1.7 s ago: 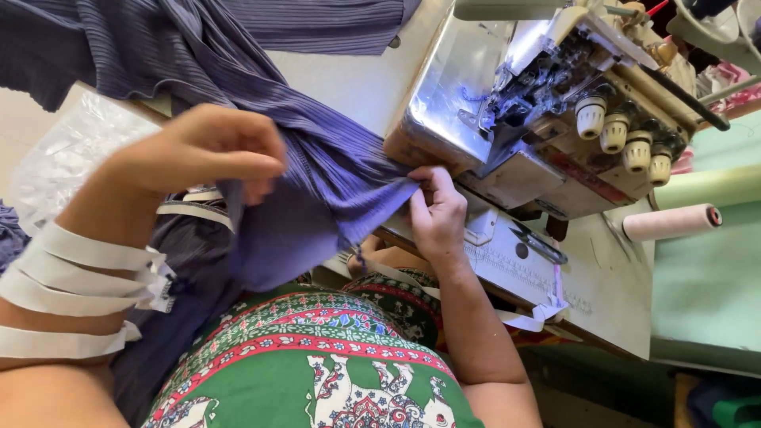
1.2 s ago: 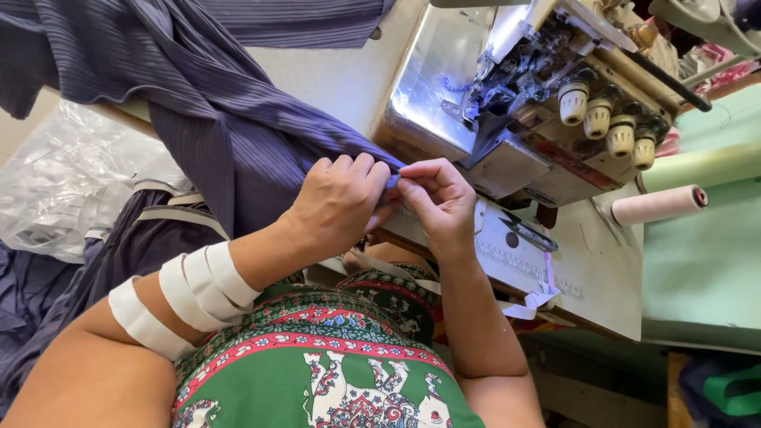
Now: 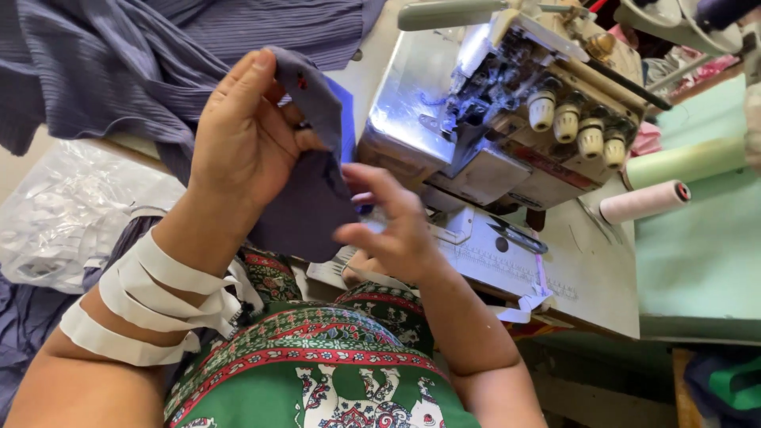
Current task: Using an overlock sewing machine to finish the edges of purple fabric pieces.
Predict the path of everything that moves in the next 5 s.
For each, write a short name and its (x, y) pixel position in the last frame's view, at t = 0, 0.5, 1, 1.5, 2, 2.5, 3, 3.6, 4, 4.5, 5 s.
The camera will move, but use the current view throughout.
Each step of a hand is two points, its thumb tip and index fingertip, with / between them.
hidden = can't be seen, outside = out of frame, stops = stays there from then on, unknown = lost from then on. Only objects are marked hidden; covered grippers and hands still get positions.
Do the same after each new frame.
purple ribbed fabric garment: (297, 178) (263, 121) (255, 116) (261, 110) (221, 136) (284, 131) stops
white elastic band loop: hidden hidden hidden hidden hidden (447, 183) (476, 196) (441, 231) (421, 269) (445, 240) (448, 208)
left hand: (266, 60)/(284, 73) (437, 126)/(442, 122) (435, 159)/(439, 116) (458, 149)/(453, 82) (404, 98)/(422, 116) (446, 233)/(470, 219) (433, 265)/(413, 278) (426, 261)/(455, 243) (413, 306)/(441, 222) (378, 270)/(360, 293) (437, 224)/(465, 220)
right hand: (340, 232)/(343, 169) (432, 212)/(424, 202) (465, 175)/(464, 181) (485, 163)/(485, 166) (343, 237)/(339, 214) (521, 177)/(503, 183) (533, 170)/(517, 131) (452, 213)/(452, 199) (439, 266)/(435, 255) (535, 211)/(539, 205) (444, 227)/(446, 220)

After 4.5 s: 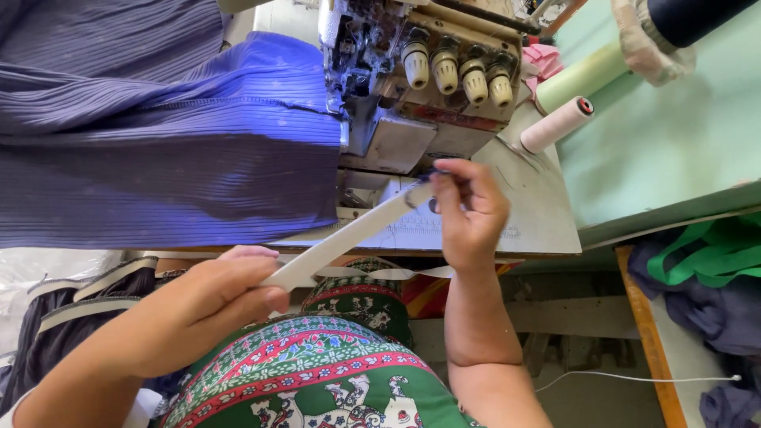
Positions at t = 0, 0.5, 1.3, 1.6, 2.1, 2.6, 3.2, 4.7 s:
white elastic band loop: (351, 235) (350, 200) (354, 214) (352, 218) (329, 209) (342, 197) (309, 196) (301, 166)
left hand: (281, 293)/(276, 319) (333, 225)/(360, 212) (338, 244)/(360, 204) (346, 214)/(335, 201) (328, 209)/(325, 189) (329, 183)/(322, 188) (312, 120)/(302, 119) (297, 97)/(301, 104)
right hand: (437, 177)/(439, 169) (356, 217)/(357, 210) (381, 190)/(376, 195) (361, 188)/(357, 198) (353, 183)/(351, 194) (338, 180)/(339, 190) (325, 159)/(307, 144) (333, 153)/(318, 134)

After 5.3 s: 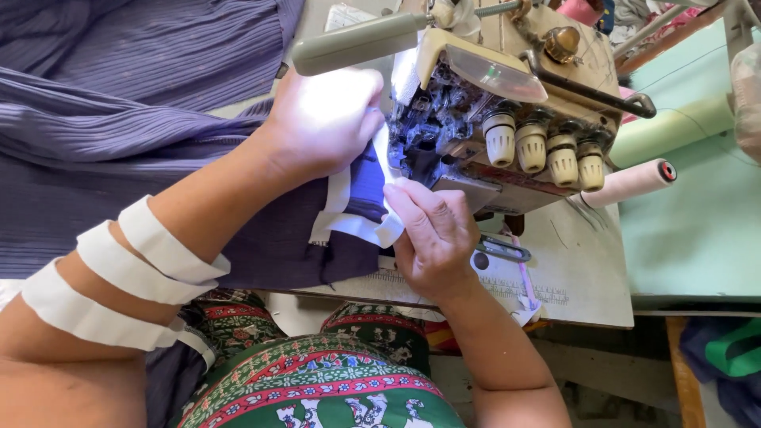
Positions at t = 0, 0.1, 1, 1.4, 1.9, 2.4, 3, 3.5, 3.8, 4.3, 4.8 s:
purple ribbed fabric garment: (149, 160) (149, 163) (63, 285) (171, 265) outside outside (43, 305) (90, 255) (85, 324) outside outside
white elastic band loop: (354, 208) (355, 205) (380, 232) (378, 223) (357, 211) (458, 158) (506, 198) (502, 205) (400, 234) (351, 224) (352, 237)
left hand: (372, 109)/(357, 111) (376, 104)/(363, 105) (378, 192)/(376, 158) (134, 307)/(130, 257) outside (294, 293)/(286, 274) (292, 218)/(288, 221) (282, 217)/(299, 202) (283, 366)/(307, 345) (301, 269)/(289, 255) (287, 281)/(289, 271)
right hand: (410, 209)/(388, 189) (405, 207)/(388, 183) (405, 262)/(397, 237) (353, 315)/(370, 298) (317, 282)/(326, 281) (440, 182)/(442, 154) (488, 214)/(494, 193) (479, 220)/(477, 209) (409, 293)/(397, 296) (328, 267)/(291, 278) (310, 299)/(302, 295)

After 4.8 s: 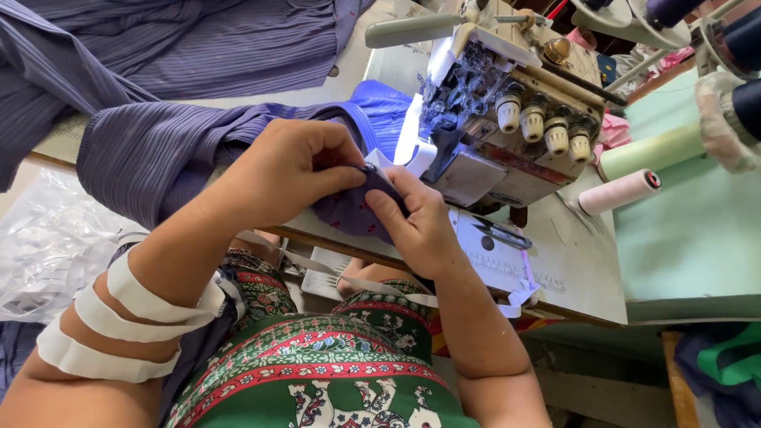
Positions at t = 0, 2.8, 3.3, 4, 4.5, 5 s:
purple ribbed fabric garment: (214, 143) (265, 143) (277, 139) (301, 162) (277, 143) (275, 124)
white elastic band loop: (407, 149) (237, 82) (237, 108) (313, 112) (409, 179) (411, 158)
right hand: (372, 191)/(363, 194) (377, 208)/(377, 196) (395, 197)/(377, 187) (382, 256)/(369, 255) (412, 259)/(401, 257) (409, 227)/(403, 220)

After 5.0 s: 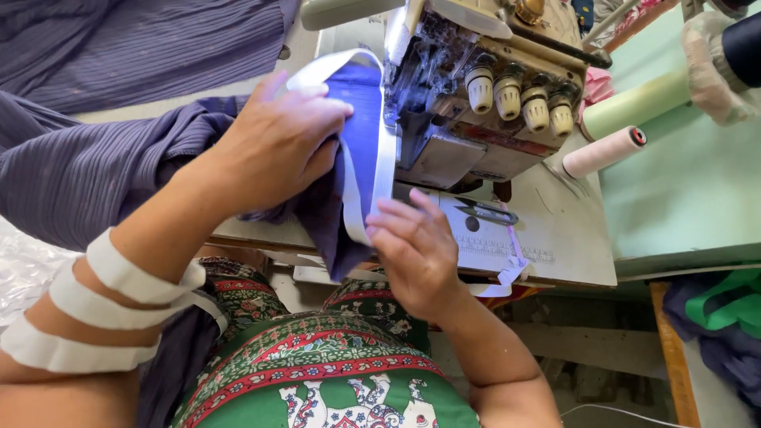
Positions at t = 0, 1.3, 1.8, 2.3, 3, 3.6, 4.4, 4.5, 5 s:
purple ribbed fabric garment: (202, 143) (208, 190) (221, 199) (253, 229) (226, 166) (218, 159) (224, 162) (259, 157) (215, 145)
white elastic band loop: (371, 160) (369, 208) (376, 242) (376, 237) (384, 202) (382, 201) (363, 108) (364, 98) (348, 100)
left hand: (332, 141)/(342, 126) (383, 275)/(374, 242) (349, 187)/(365, 157) (333, 174)/(355, 154) (360, 201)/(372, 179) (355, 182)/(367, 170) (335, 96)/(324, 59) (288, 139)/(265, 77) (141, 84)/(132, 92)
right hand: (377, 239)/(369, 233) (352, 361)/(344, 358) (380, 395)/(365, 370) (384, 377)/(369, 358) (382, 297)/(369, 288) (392, 295)/(379, 287) (398, 156)/(389, 138) (403, 164)/(394, 138) (372, 197)/(368, 200)

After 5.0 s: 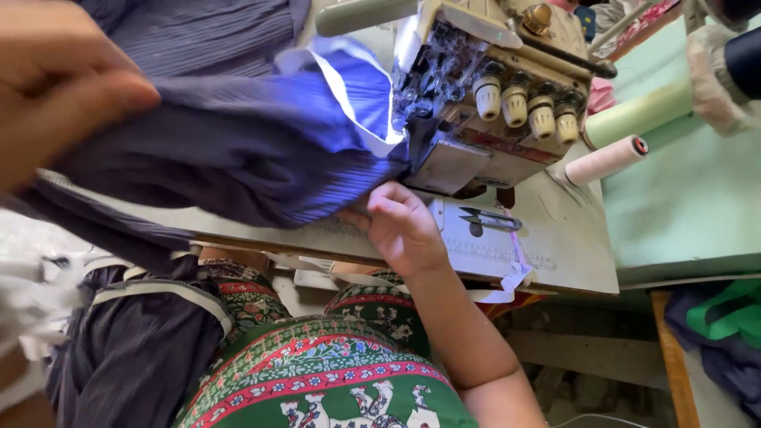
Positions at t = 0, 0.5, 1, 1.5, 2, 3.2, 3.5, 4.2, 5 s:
purple ribbed fabric garment: (226, 149) (222, 118) (197, 134) (211, 134) (217, 141) (226, 131) (230, 131) (231, 134) (209, 132)
white elastic band loop: (357, 107) (362, 100) (377, 104) (377, 115) (390, 135) (408, 131) (404, 132) (388, 136) (352, 105)
left hand: (156, 89)/(147, 95) (220, 39)/(215, 37) (385, 151)/(373, 127) (394, 192)/(373, 189) (381, 147)/(379, 158) (419, 127)/(415, 117) (422, 150)/(416, 139) (398, 183)/(403, 181) (390, 166)/(399, 161)
right hand: (377, 203)/(373, 206) (383, 226)/(386, 218) (351, 264)/(343, 263) (383, 189)/(380, 181) (436, 165)/(434, 150) (362, 229)/(368, 237) (365, 225)/(369, 213) (373, 209)/(366, 212) (373, 206)/(360, 200)

